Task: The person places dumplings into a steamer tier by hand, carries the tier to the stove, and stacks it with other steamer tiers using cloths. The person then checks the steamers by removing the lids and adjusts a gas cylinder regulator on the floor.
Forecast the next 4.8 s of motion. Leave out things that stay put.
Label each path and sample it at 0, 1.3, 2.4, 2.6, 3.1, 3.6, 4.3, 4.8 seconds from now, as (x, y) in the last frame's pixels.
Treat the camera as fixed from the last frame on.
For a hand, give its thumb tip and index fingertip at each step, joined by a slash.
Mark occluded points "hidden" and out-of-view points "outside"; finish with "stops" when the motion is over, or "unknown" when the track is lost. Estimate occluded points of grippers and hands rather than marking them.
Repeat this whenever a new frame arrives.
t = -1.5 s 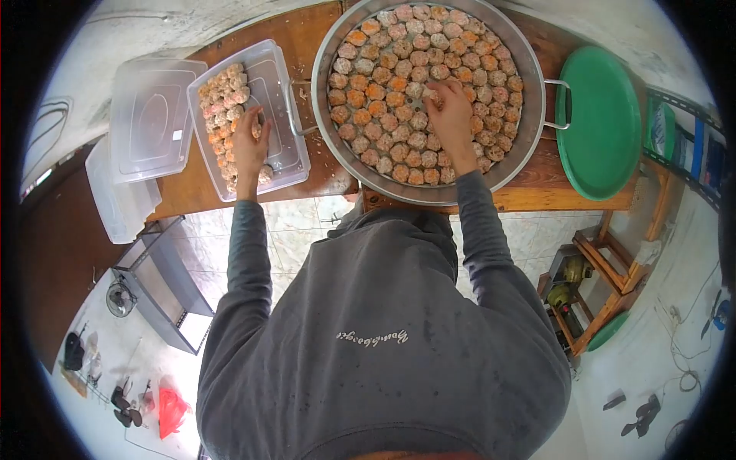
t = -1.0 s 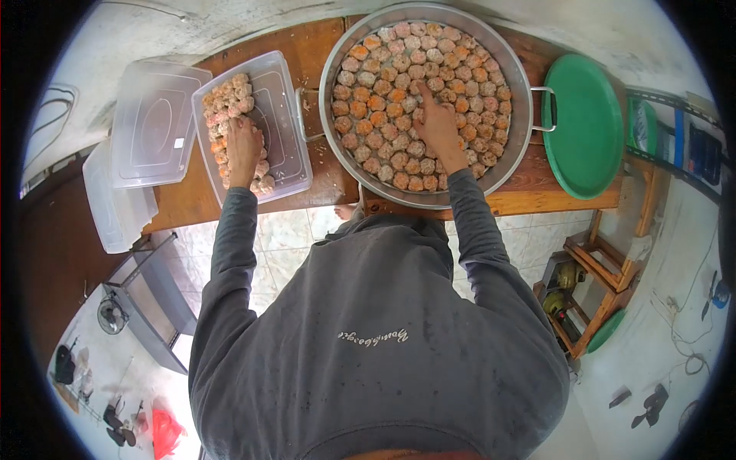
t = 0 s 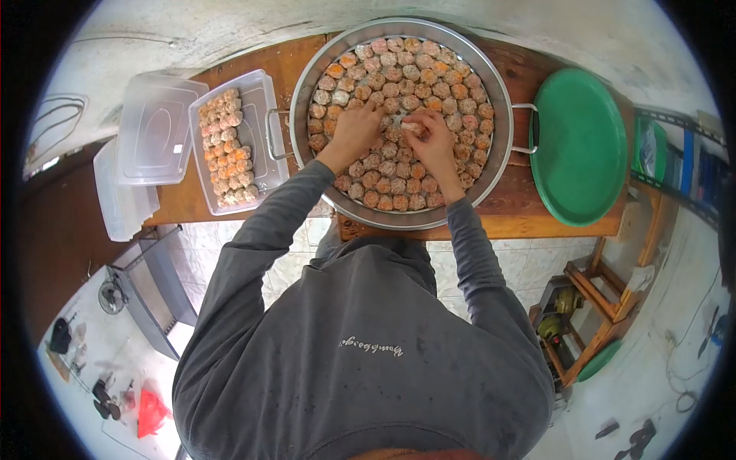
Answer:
metal steamer tier filled with raw dumplings: (400, 122) (402, 134) (392, 154) (391, 153) (394, 142) (395, 145) (399, 139) (399, 139)
domed metal steamer lid with black handle: hidden hidden (428, 459) (428, 459) (428, 459) (428, 459) (428, 459) (390, 399)
left hand: (375, 130)/(380, 114) (272, 95)/(281, 90) (288, 9)/(293, 10) (299, 6)/(301, 10) (326, 1)/(331, 8) (324, 6)/(326, 17) (297, 21)/(315, 26) (277, 23)/(295, 16)
right hand: (409, 131)/(411, 117) (524, 169)/(518, 166) (464, 309)/(456, 297) (457, 321)/(449, 307) (401, 319)/(401, 297) (365, 331)/(369, 308) (328, 396)/(341, 390) (372, 438)/(372, 443)

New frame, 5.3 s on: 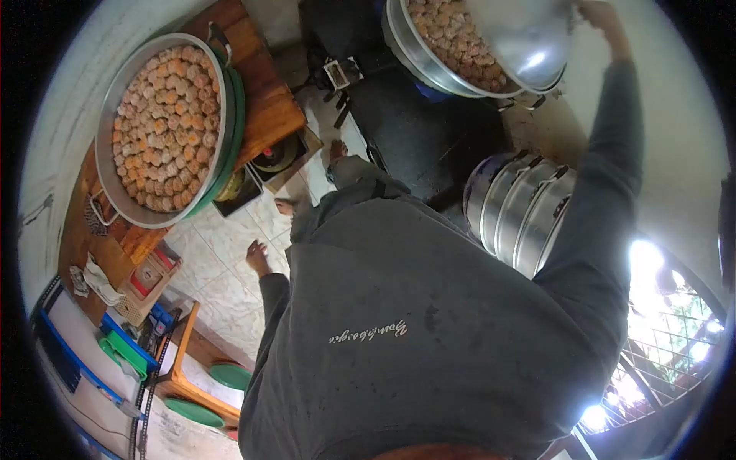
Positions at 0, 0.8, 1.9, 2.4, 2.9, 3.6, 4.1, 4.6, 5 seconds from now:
metal steamer tier with side handles: (451, 52) (451, 52) (451, 52) (451, 52) (451, 52) (451, 52) (445, 73) (460, 65) (349, 80)
domed metal steamer lid with black handle: (523, 34) (497, 17) (462, 30) (462, 30) (462, 30) (462, 30) (462, 33) (480, 15) outside
dark checkered cloth: (97, 216) (97, 216) (97, 216) (88, 207) (130, 270) (315, 4) outside outside outside
dark checkered cloth: hidden hidden hidden (75, 230) (102, 325) (511, 170) (519, 107) (562, 94) (549, 41)
left hand: (256, 242)/(256, 239) (328, 104)/(317, 84) (292, 189)/(298, 195) (87, 229)/(79, 226) (83, 313)/(85, 286) outside outside outside unknown
right hand: outside/(581, 4) (542, 4)/(553, 8) (522, 31)/(535, 29) (212, 234)/(208, 227) (108, 342)/(86, 321) (514, 171)/(515, 160) (542, 103)/(531, 102) (581, 86)/(570, 85) (583, 32)/(565, 29)

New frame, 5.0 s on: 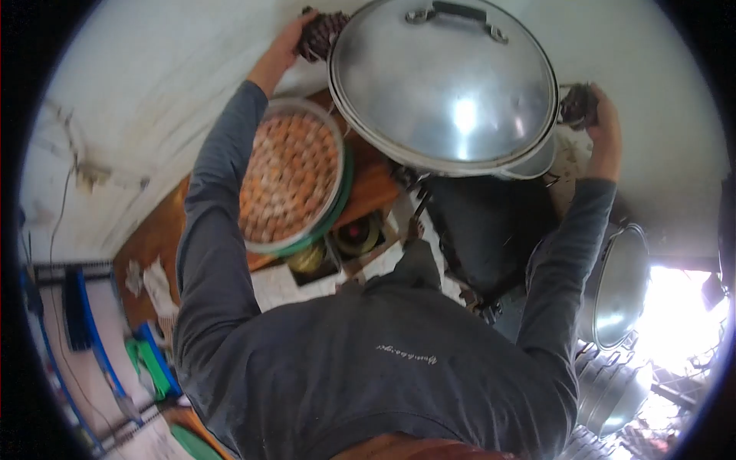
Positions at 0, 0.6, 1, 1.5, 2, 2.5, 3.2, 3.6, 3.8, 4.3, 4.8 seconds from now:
metal steamer tier filled with raw dumplings: (290, 175) (290, 175) (290, 175) (290, 175) (321, 227) (312, 221) (417, 174) (396, 165) (431, 158) (424, 160) (422, 158)
metal steamer tier with side handles: (443, 155) (278, 236) (288, 231) (289, 234) (303, 226) (295, 221) (401, 164) (378, 153) (408, 146) (398, 145) (396, 143)
domed metal steamer lid with black handle: (443, 78) (242, 178) (264, 168) (263, 169) (266, 164) (257, 152) (411, 79) (409, 68) (437, 68) stops
dark checkered cloth: (322, 34) (155, 219) (181, 206) (176, 214) (196, 230) hidden hidden hidden hidden hidden hidden
dark checkered cloth: (577, 106) (335, 103) (351, 103) (353, 103) (349, 113) (348, 95) (513, 104) (531, 105) (543, 113) stops
left hand: (323, 10)/(331, 20) (145, 206)/(156, 201) (173, 199)/(182, 195) (156, 215)/(165, 207) (181, 228)/(193, 213) (160, 215)/(185, 197) (256, 56)/(294, 65) (289, 33)/(322, 46) (315, 22)/(345, 36) (321, 23)/(346, 30) (329, 21)/(351, 26)
right hand: (599, 89)/(587, 91) (329, 71)/(328, 79) (344, 75)/(345, 83) (362, 78)/(356, 85) (359, 102)/(353, 105) (350, 84)/(346, 88) (523, 93)/(516, 97) (544, 103)/(539, 104) (552, 109)/(547, 110) (553, 113)/(546, 113) (555, 119)/(547, 114)

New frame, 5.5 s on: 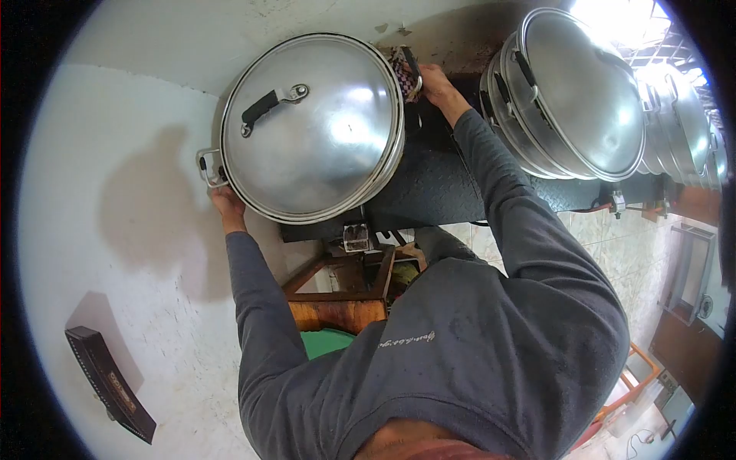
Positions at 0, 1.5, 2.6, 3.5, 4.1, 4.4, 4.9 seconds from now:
domed metal steamer lid with black handle: (311, 127) (306, 134) (307, 134) (307, 136) (304, 145) stops
dark checkered cloth: hidden hidden hidden hidden (226, 206) (348, 240) (377, 257)
dark checkered cloth: (404, 75) (401, 82) (403, 88) (404, 91) (425, 105) (464, 237) (520, 252)
left hand: (213, 182)/(228, 168) (212, 187)/(222, 174) (208, 180)/(222, 168) (210, 176)/(222, 167) (235, 206)/(230, 200) (334, 244)/(328, 242) (373, 259)/(368, 261)
right hand: (410, 66)/(402, 70) (408, 73)/(400, 78) (404, 76)/(399, 81) (408, 85)/(401, 87) (438, 104)/(434, 101) (474, 225)/(462, 220) (526, 246)/(521, 246)

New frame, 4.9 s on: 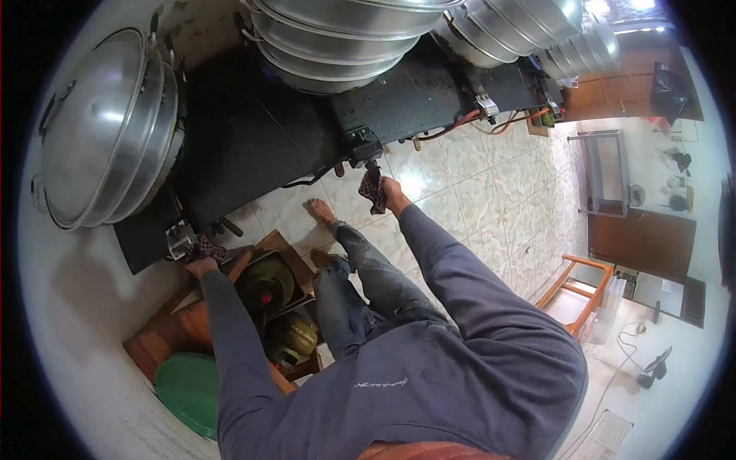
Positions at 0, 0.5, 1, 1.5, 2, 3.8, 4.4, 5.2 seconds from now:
dark checkered cloth: (208, 248) (212, 246) (368, 304) (416, 326) (495, 304) (602, 221) (597, 238) hidden
dark checkered cloth: (373, 187) (366, 181) (373, 170) (475, 173) (486, 133) (558, 124) (556, 127) (552, 149)
left hand: (203, 251)/(201, 256) (198, 256)/(203, 249) (350, 303)/(351, 297) (399, 328)/(401, 322) (481, 309)/(483, 301) (599, 223)/(597, 221) (591, 240)/(589, 241) (624, 321)/(619, 325)
right hand: (378, 178)/(371, 181) (372, 167)/(364, 168) (373, 157)/(371, 160) (473, 164)/(468, 164) (486, 120)/(486, 126) (559, 126)/(555, 124) (554, 121)/(552, 123) (551, 137)/(546, 143)

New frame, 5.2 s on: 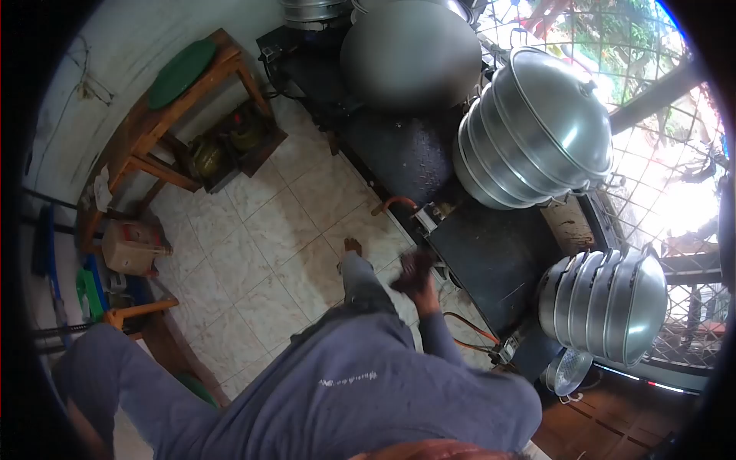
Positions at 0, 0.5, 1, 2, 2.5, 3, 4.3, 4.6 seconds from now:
domed metal steamer lid with black handle: hidden outside (407, 8) outside outside stops
dark checkered cloth: hidden hidden hidden hidden hidden (137, 154) (346, 7) hidden
dark checkered cloth: (412, 273) outside outside outside outside outside (468, 70) (472, 71)
left hand: (130, 254)/(131, 242) (157, 124)/(162, 119) (177, 82)/(181, 80) (167, 110)/(171, 111) (156, 139)/(161, 142) (148, 146)/(154, 147) (344, 3)/(355, 7) (351, 14)/(358, 16)
right hand: (426, 263)/(414, 258) outside outside outside outside outside (472, 68)/(466, 66) (467, 67)/(464, 65)

